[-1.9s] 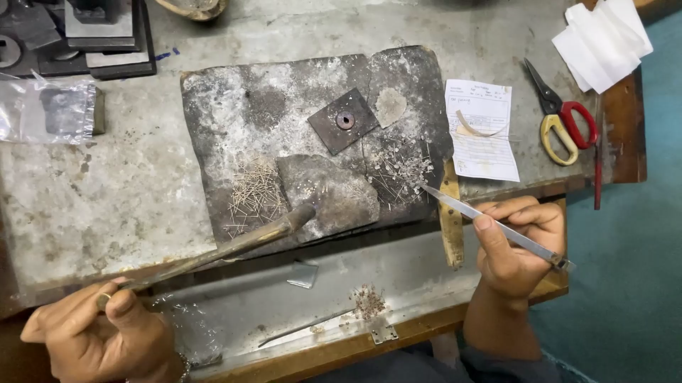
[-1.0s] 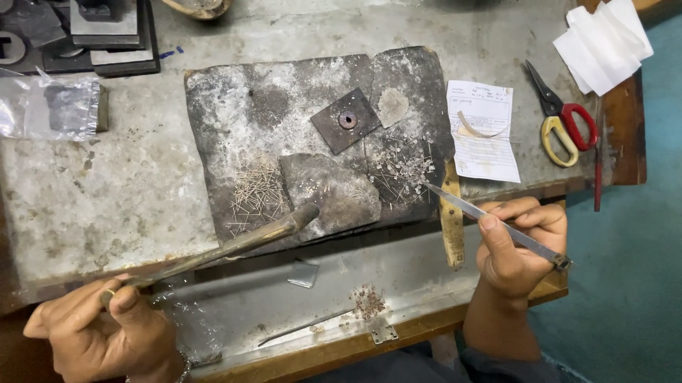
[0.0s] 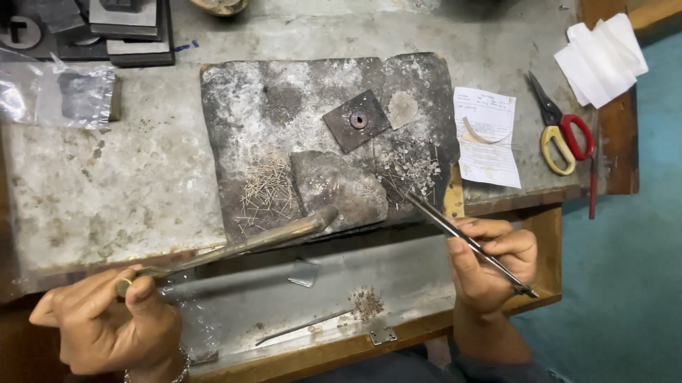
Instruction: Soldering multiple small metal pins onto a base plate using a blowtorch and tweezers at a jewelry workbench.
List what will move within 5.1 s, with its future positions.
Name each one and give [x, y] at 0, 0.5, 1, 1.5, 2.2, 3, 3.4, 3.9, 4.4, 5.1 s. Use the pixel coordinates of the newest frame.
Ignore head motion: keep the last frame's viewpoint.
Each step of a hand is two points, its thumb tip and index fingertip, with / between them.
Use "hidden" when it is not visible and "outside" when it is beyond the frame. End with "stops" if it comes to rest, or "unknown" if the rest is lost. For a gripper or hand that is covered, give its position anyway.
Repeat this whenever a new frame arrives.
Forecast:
brass blowtorch: [227, 252] [226, 250] [223, 251] [231, 251] [248, 248] [234, 250] [240, 249] [244, 249] [249, 251] [233, 249]
long steel tweezers: [464, 239] [468, 238] [465, 236] [424, 258] [422, 256] [420, 257] [415, 266] [415, 268] [414, 272] [430, 264]
left hand: [134, 270]/[146, 281] [134, 271]/[125, 277] [127, 273]/[120, 282] [138, 273]/[144, 279] [165, 264]/[153, 272] [150, 271]/[141, 273] [154, 261]/[158, 281] [160, 263]/[156, 279] [159, 260]/[160, 272] [142, 273]/[143, 278]
right hand: [455, 242]/[488, 249] [448, 235]/[479, 242] [445, 232]/[474, 240] [413, 269]/[442, 267] [412, 264]/[438, 261] [409, 266]/[435, 265] [401, 272]/[425, 275] [402, 275]/[428, 278] [400, 277]/[424, 280] [413, 268]/[449, 268]

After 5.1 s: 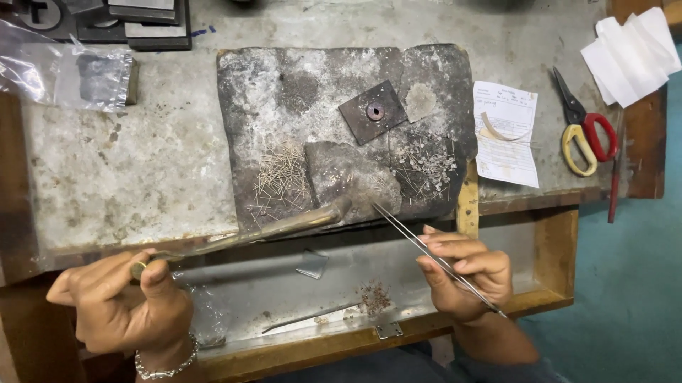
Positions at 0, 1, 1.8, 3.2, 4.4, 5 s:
brass blowtorch: [242, 238] [238, 240] [235, 241] [253, 238] [253, 239] [265, 239]
long steel tweezers: [440, 262] [464, 237] [460, 237] [438, 263] [457, 256] [444, 258]
left hand: [152, 259]/[152, 264] [150, 256]/[141, 262] [147, 260]/[134, 266] [168, 247]/[179, 280] [170, 252]/[171, 260] [183, 251]/[176, 253]
right hand: [422, 265]/[460, 266] [447, 230]/[478, 242] [442, 234]/[471, 246] [424, 267]/[457, 273] [439, 259]/[472, 262] [430, 263]/[461, 265]

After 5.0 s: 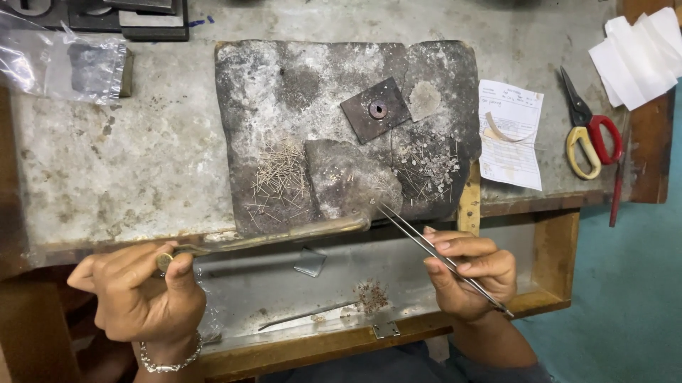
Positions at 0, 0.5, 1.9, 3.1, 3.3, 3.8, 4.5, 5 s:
brass blowtorch: [264, 238] [274, 237] [249, 235] [256, 239] [247, 239] [248, 239] [260, 239] [271, 238]
long steel tweezers: [447, 261] [445, 257] [434, 261] [445, 267] [461, 237] [455, 230] [455, 238] [454, 239]
left hand: [180, 250]/[173, 251] [191, 248]/[179, 250] [164, 256]/[149, 255] [171, 249]/[170, 257] [162, 256]/[150, 258] [162, 255]/[150, 256] [174, 247]/[161, 254] [190, 247]/[176, 251]
right hand: [432, 265]/[464, 269] [430, 263]/[464, 264] [420, 267]/[449, 272] [430, 272]/[465, 273] [450, 240]/[483, 252] [439, 227]/[470, 237] [455, 240]/[476, 239] [447, 243]/[470, 241]

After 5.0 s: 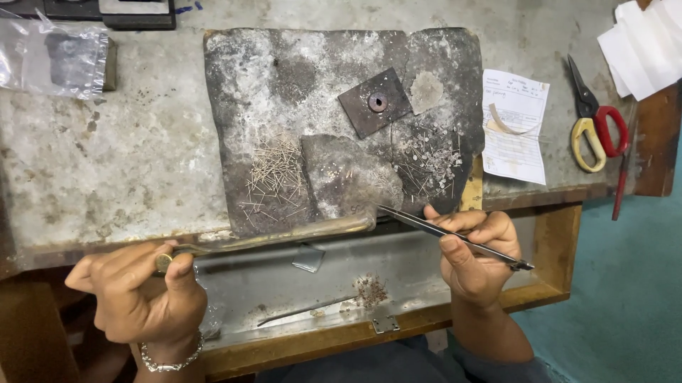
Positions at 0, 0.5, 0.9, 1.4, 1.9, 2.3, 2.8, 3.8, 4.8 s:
brass blowtorch: [266, 238] [265, 239] [270, 238] [268, 239] [239, 238] [238, 238] [237, 239] [276, 238] [279, 237]
long steel tweezers: [455, 237] [456, 239] [456, 238] [454, 238] [477, 230] [460, 222] [453, 221] [458, 247] [458, 249]
left hand: [182, 249]/[169, 254] [177, 250]/[165, 254] [179, 244]/[170, 249] [185, 249]/[169, 250] [147, 258]/[136, 261] [144, 258]/[133, 261] [143, 263]/[129, 265] [192, 251]/[181, 252] [191, 247]/[179, 252]
right hand: [448, 241]/[471, 239] [451, 242]/[474, 241] [449, 243]/[472, 242] [448, 241]/[471, 239] [468, 232]/[496, 240] [446, 223]/[474, 237] [435, 222]/[462, 237] [448, 251]/[472, 256] [450, 253]/[473, 257]

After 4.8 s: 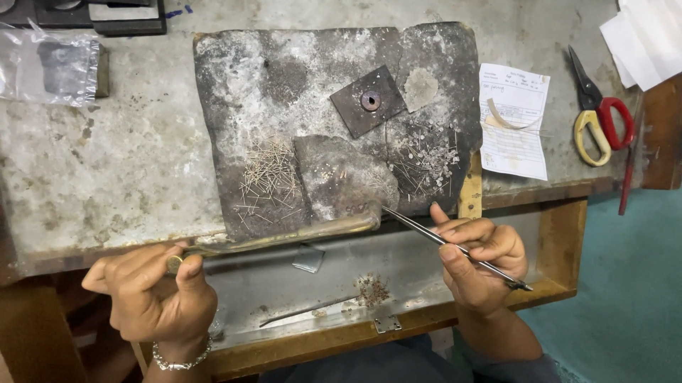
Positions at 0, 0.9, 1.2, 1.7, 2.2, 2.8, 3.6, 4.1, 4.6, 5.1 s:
brass blowtorch: [275, 238] [250, 238] [241, 240] [272, 241] [274, 240] [267, 244] [235, 242] [233, 240] [256, 245] [278, 241]
long steel tweezers: [456, 248] [456, 242] [459, 243] [454, 246] [453, 248] [449, 253] [472, 228] [474, 221] [469, 233] [463, 241]
left hand: [186, 250]/[175, 256] [158, 260]/[148, 265] [151, 263]/[137, 268] [187, 256]/[173, 257] [188, 252]/[173, 256] [179, 255]/[166, 260] [139, 267]/[130, 273] [140, 266]/[130, 273] [165, 263]/[152, 269] [187, 250]/[179, 256]
right hand: [448, 252]/[472, 256] [451, 249]/[476, 252] [452, 248]/[478, 251] [446, 250]/[471, 254] [441, 252]/[467, 258] [440, 258]/[469, 274] [457, 225]/[490, 242] [463, 218]/[494, 232] [468, 231]/[487, 236] [457, 241]/[484, 244]

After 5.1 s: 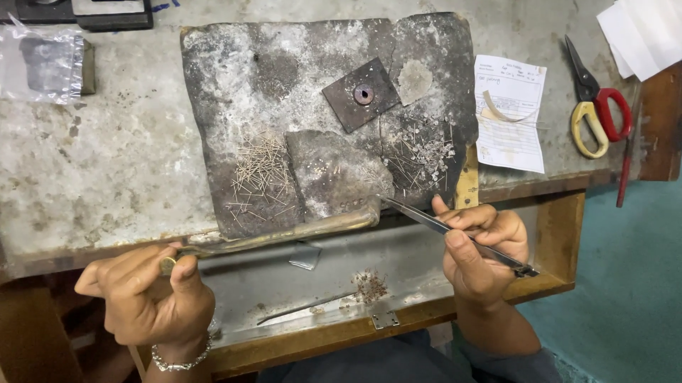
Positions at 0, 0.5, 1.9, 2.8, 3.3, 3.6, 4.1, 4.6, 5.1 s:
brass blowtorch: [272, 238] [275, 236] [271, 243] [252, 242] [249, 240] [245, 240] [227, 243] [213, 239] [211, 243]
long steel tweezers: [459, 236] [459, 236] [458, 237] [456, 246] [442, 260] [431, 269] [443, 268] [449, 213] [441, 169]
left hand: [179, 249]/[172, 255] [190, 256]/[173, 254] [180, 265]/[166, 262] [161, 266]/[145, 267] [156, 264]/[144, 266] [151, 267]/[139, 266] [132, 274]/[117, 278] [103, 269]/[99, 276] [101, 271]/[97, 277]
right hand: [454, 237]/[481, 240] [453, 235]/[477, 238] [456, 238]/[479, 242] [450, 249]/[473, 254] [431, 268]/[452, 275] [414, 270]/[430, 287] [425, 279]/[453, 282] [437, 211]/[469, 207] [431, 165]/[460, 158]

